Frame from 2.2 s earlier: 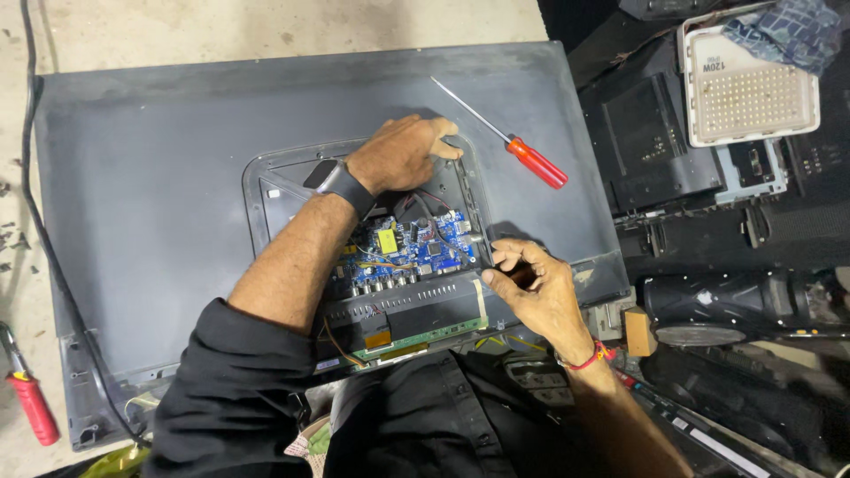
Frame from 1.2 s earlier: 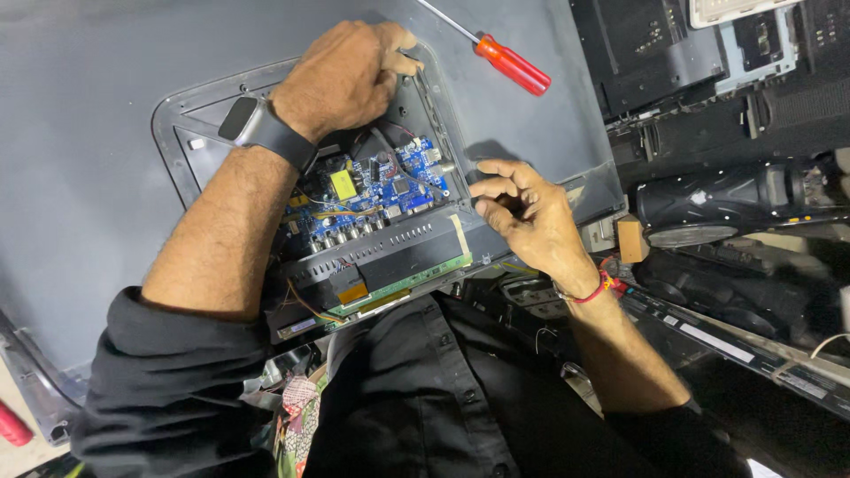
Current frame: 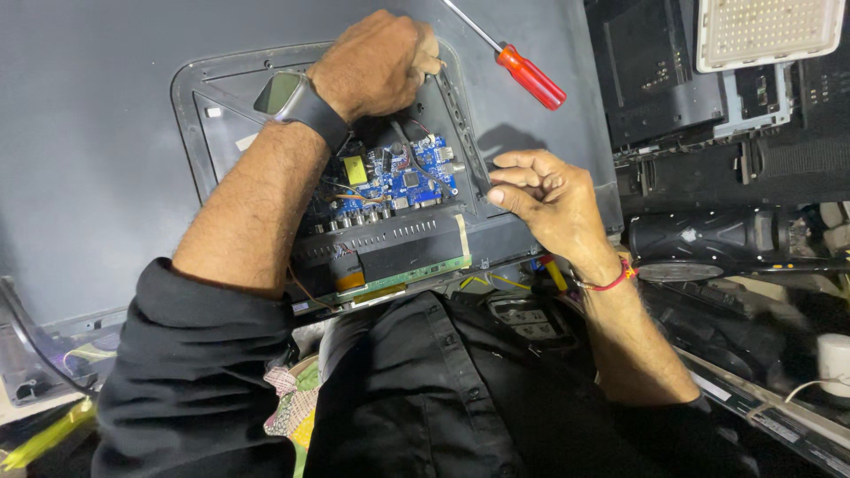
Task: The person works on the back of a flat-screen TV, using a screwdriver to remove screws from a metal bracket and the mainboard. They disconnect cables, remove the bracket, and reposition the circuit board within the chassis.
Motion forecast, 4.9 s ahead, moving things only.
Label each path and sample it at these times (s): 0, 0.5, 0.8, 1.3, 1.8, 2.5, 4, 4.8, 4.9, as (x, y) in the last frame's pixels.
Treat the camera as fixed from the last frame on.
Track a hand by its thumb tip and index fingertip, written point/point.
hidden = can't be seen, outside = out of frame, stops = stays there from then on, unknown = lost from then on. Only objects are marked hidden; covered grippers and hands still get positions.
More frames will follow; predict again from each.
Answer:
blue circuit board: (377, 183) (377, 183) (377, 183) (377, 183) (377, 183) (377, 183) (381, 177) (337, 150) (345, 143)
black slotted metal bracket: (461, 131) (458, 138) (454, 142) (444, 143) (439, 144) (445, 140) (460, 134) (458, 126) (458, 124)
left hand: (421, 68)/(433, 52) (409, 81)/(423, 64) (393, 94)/(407, 74) (401, 90)/(417, 70) (403, 92)/(416, 67) (433, 85)/(418, 68) (449, 165)/(440, 131) (416, 117)/(399, 70) (416, 102)/(419, 52)
right hand: (493, 194)/(497, 164) (497, 212)/(498, 193) (479, 242)/(477, 221) (464, 253)/(467, 229) (455, 259)/(457, 232) (459, 257)/(466, 228) (473, 197)/(478, 181) stops

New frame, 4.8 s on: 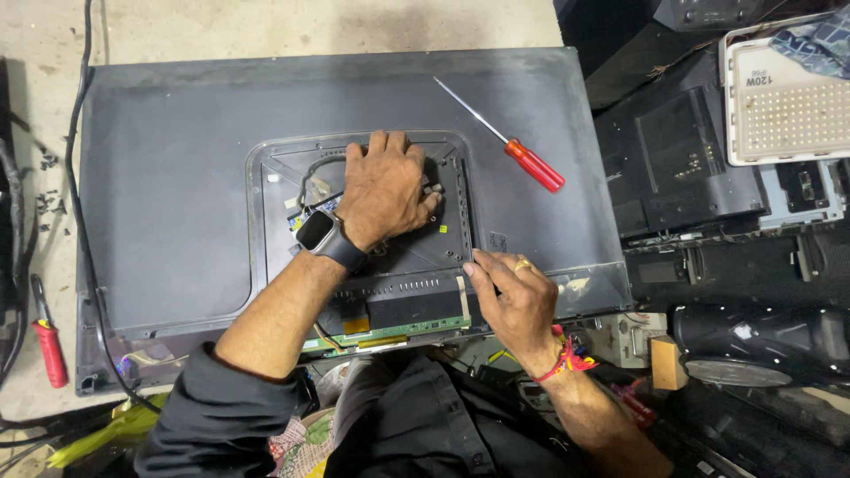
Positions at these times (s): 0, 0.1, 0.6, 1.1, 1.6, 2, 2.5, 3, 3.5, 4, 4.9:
red-handled screwdriver: (514, 147) (514, 147) (514, 147) (514, 147) (514, 147) (514, 147) (514, 147) (514, 147) (514, 147) (523, 154) (549, 235)
black slotted metal bracket: (464, 206) (463, 204) (459, 213) (453, 216) (451, 219) (451, 219) (450, 219) (443, 219) (443, 218) (479, 231) (483, 197)
left hand: (431, 196)/(420, 159) (431, 185)/(437, 146) (440, 164)/(451, 155) (421, 170)/(442, 159) (434, 170)/(442, 158) (435, 170)/(443, 158) (435, 171)/(444, 158) (425, 169)/(439, 160) (429, 174)/(444, 157) (457, 200)/(476, 197) (495, 268)/(484, 257)
right hand: (470, 265)/(477, 252) (470, 267)/(477, 252) (465, 273)/(473, 255) (477, 286)/(485, 259) (468, 280)/(478, 269) (469, 279)/(477, 268) (467, 278)/(477, 269) (456, 286)/(494, 267) (473, 276)/(509, 254) (536, 179)/(552, 167) (596, 209)/(630, 188)

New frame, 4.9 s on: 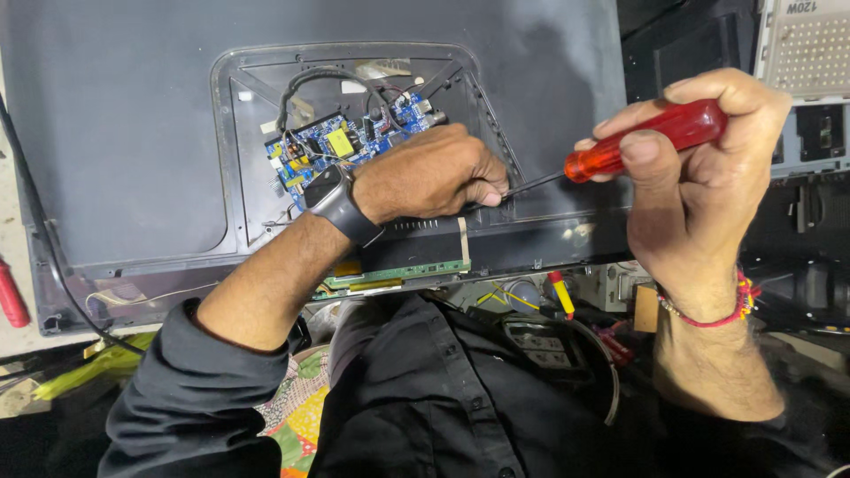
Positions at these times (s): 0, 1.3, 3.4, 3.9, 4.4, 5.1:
red-handled screwdriver: (584, 165) (527, 189) (685, 242) (743, 217) (617, 197) (580, 259)
left hand: (504, 206)/(491, 195) (513, 211)/(494, 174) unknown
right hand: (637, 136)/(682, 112) (484, 215)/(497, 153) (727, 250)/(721, 246) (703, 253)/(691, 245) (564, 229)/(571, 218) (542, 282)/(545, 275)

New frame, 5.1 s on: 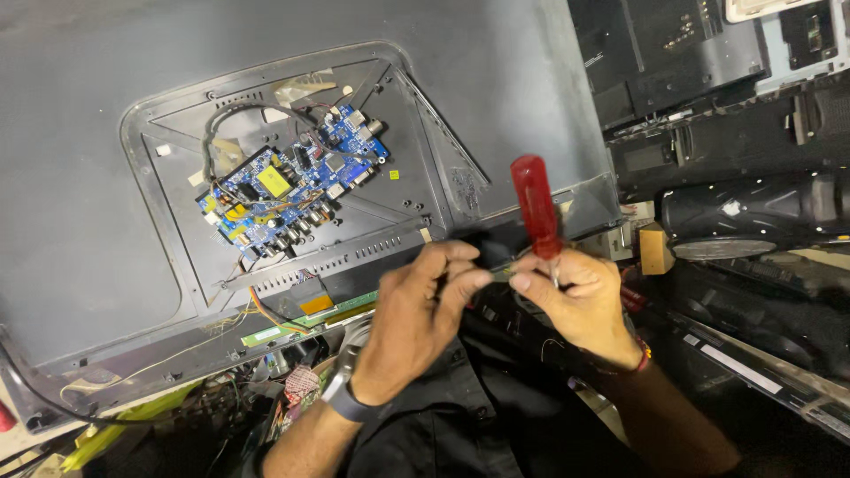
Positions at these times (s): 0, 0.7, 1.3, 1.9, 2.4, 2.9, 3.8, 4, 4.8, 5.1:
red-handled screwdriver: (546, 244) (540, 160) (470, 167) (474, 160) (467, 168) (465, 186) (473, 187) (474, 180) (610, 254) (554, 260)
black slotted metal bracket: (445, 126) (450, 154) (424, 151) (413, 129) (399, 117) (390, 111) (387, 106) stops
left hand: (476, 266)/(469, 253) (442, 171)/(463, 172) (423, 188)/(439, 183) (432, 190)/(440, 179) (418, 195)/(432, 182) (414, 193)/(428, 180) (422, 204)/(421, 198) (422, 205)/(429, 202) (412, 203)/(411, 205) (413, 202)/(410, 205)
right hand: (516, 270)/(519, 261) (511, 193)/(513, 189) (451, 201)/(452, 193) (457, 199)/(459, 192) (453, 203)/(456, 198) (448, 220)/(452, 211) (448, 228)/(451, 219) (449, 226)/(450, 216) (524, 237)/(538, 240) (485, 236)/(492, 241)

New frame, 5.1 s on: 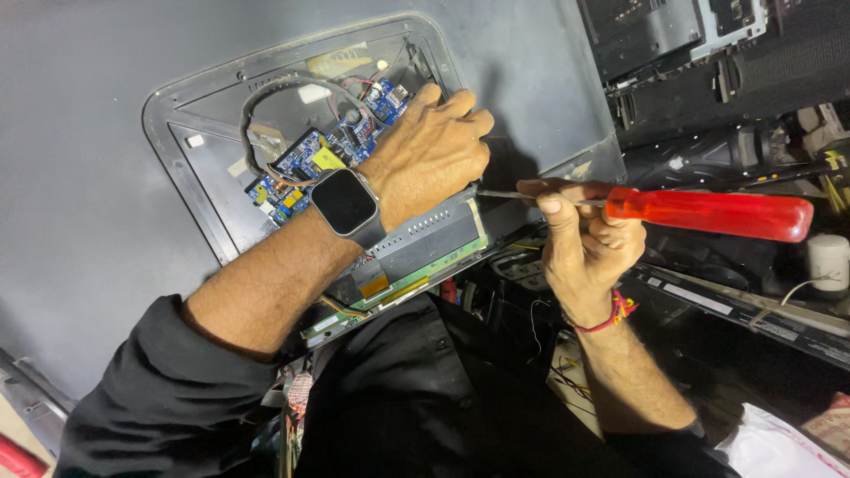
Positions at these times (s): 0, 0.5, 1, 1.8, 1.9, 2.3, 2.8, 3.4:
red-handled screwdriver: (622, 204) (593, 197) (594, 190) (573, 181) (576, 175) (554, 202) (490, 249) (485, 258)
black slotted metal bracket: (426, 72) (423, 67) (429, 67) (428, 65) (425, 66) (467, 137) (439, 124) (437, 125)
left hand: (455, 172)/(451, 175) (451, 176)/(448, 178) (459, 172)/(452, 172) (463, 182)/(457, 170) (460, 185)/(453, 172) (439, 120)/(461, 94) (393, 53)/(405, 43) (400, 62)/(412, 46)
right hand: (550, 191)/(555, 196) (526, 192)/(536, 189) (517, 186)/(535, 184) (507, 181)/(519, 174) (511, 180)/(520, 168) (498, 196)/(494, 188) (489, 216)/(483, 200) (476, 219)/(477, 206)

